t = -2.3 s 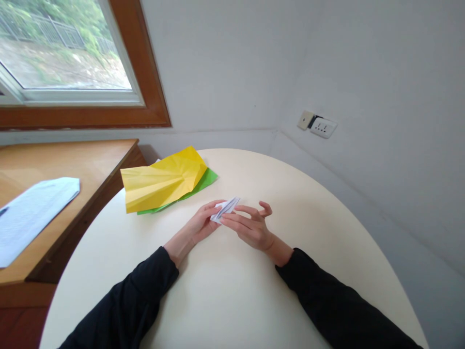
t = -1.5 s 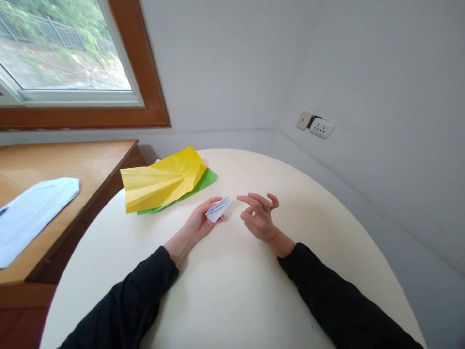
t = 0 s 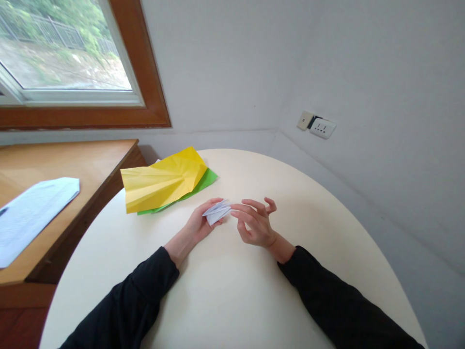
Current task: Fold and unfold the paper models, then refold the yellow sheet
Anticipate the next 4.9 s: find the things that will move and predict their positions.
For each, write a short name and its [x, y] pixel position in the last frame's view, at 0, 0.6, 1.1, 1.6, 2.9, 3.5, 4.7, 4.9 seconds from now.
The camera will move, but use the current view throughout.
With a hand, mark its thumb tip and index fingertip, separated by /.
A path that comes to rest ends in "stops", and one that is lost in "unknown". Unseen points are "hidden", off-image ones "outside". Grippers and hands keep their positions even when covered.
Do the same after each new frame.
left hand: [217, 204]/[222, 200] [218, 202]/[224, 202] [217, 203]/[225, 201] [214, 199]/[222, 201] [207, 195]/[223, 196] [205, 195]/[221, 193] [212, 197]/[229, 198] [212, 197]/[229, 199]
right hand: [242, 217]/[231, 215] [235, 224]/[226, 221] [240, 221]/[230, 223] [237, 227]/[223, 225] [226, 232]/[207, 215] [224, 234]/[210, 210] [221, 224]/[223, 229] [222, 224]/[219, 226]

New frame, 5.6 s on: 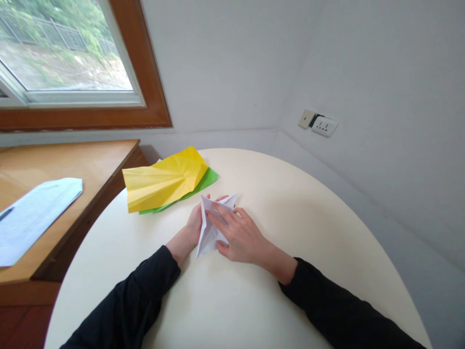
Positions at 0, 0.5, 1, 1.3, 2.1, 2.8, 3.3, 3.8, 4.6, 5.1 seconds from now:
white origami paper: [214, 223] [213, 224] [214, 224] [216, 224] [220, 226] [220, 226] [223, 228] [226, 229] [234, 202] [231, 200]
left hand: [213, 196]/[231, 197] [208, 198]/[219, 192] [211, 208]/[215, 194] [210, 239]/[204, 208] [205, 232]/[223, 205] [200, 230]/[227, 205] unknown
right hand: [220, 240]/[206, 213] [221, 245]/[205, 214] [211, 253]/[200, 215] [203, 255]/[198, 211] unknown

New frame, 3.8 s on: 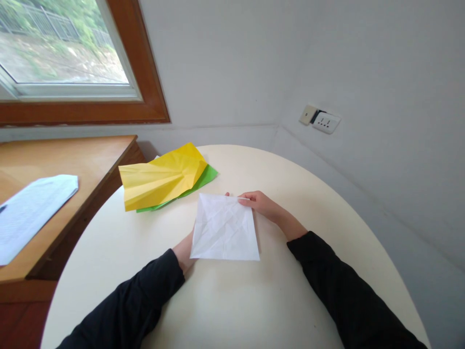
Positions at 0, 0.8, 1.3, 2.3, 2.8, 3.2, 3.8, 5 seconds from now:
white origami paper: [225, 228] [233, 200] [231, 198] [136, 204] [132, 172] [130, 185] [110, 190] [108, 191]
yellow creased paper sheet: [162, 178] [162, 178] [162, 178] [162, 178] [162, 178] [162, 178] [162, 178] [187, 169]
left hand: [195, 213]/[211, 201] [210, 198]/[215, 190] [206, 195]/[212, 188] [90, 219]/[98, 200] [91, 177]/[94, 162] [94, 199]/[94, 186] [69, 208]/[74, 190] [68, 211]/[75, 191]
right hand: [238, 201]/[242, 206] [253, 187]/[257, 194] [255, 186]/[258, 193] [257, 183]/[260, 189] [256, 184]/[259, 191] [239, 191]/[237, 187] [179, 193]/[188, 173] [217, 166]/[214, 160]

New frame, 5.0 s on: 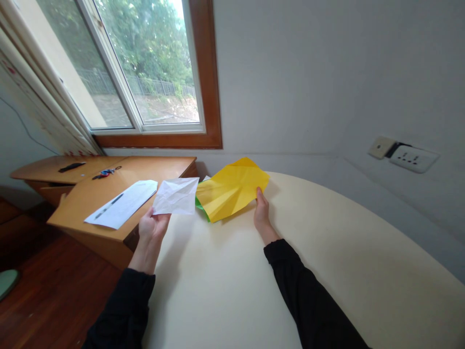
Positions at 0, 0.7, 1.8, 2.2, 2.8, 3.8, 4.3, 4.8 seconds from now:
white origami paper: [177, 196] [192, 191] [203, 187] stops
yellow creased paper sheet: [231, 189] [252, 180] [222, 202] stops
left hand: [154, 204]/[160, 192] [172, 190]/[176, 181] unknown
right hand: [258, 190]/[256, 185] [290, 191]/[278, 185] [265, 197]/[254, 197] [298, 205]/[284, 202] [329, 303]/[306, 253] outside/[305, 292] outside/[303, 291] outside/[303, 292]

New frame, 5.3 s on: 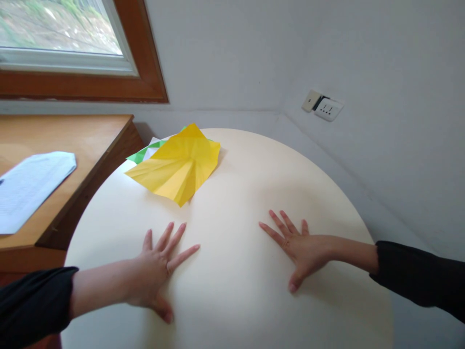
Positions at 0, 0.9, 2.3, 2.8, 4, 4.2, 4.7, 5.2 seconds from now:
left hand: [166, 329]/[194, 246] [167, 328]/[196, 247] [162, 330]/[195, 246] [162, 329]/[195, 245] [162, 330]/[197, 246] [162, 329]/[196, 246] [169, 331]/[197, 244] [173, 250]/[183, 229]
right hand: [293, 300]/[260, 224] [293, 298]/[260, 224] [294, 300]/[261, 223] [294, 299]/[260, 223] [294, 298]/[260, 223] [295, 299]/[260, 223] [293, 298]/[260, 223] [306, 286]/[261, 221]

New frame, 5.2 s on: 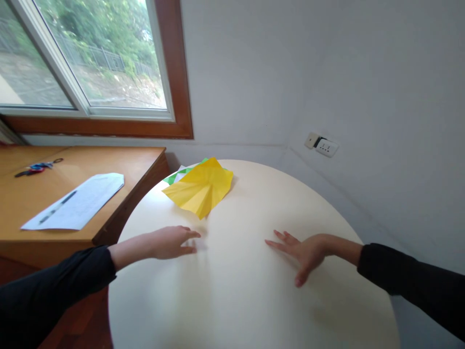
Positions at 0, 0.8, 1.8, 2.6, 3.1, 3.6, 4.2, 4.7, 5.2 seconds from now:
yellow creased paper sheet: [201, 187] [202, 187] [237, 239] [234, 254] [238, 243] [243, 246] [244, 243] [242, 245] [239, 243]
left hand: [196, 250]/[203, 237] [194, 231]/[199, 214] [206, 293]/[232, 290] [194, 315]/[224, 317] [188, 290]/[209, 289] [205, 277]/[220, 256] [207, 279]/[223, 264] [206, 276]/[219, 256] [238, 293]/[251, 263]
right hand: [305, 297]/[268, 240] [351, 291]/[321, 288] [317, 259]/[292, 253] [295, 240]/[281, 235] [292, 258]/[286, 258] [284, 297]/[273, 290] [287, 281]/[266, 249] [297, 290]/[274, 248] [294, 304]/[271, 259]

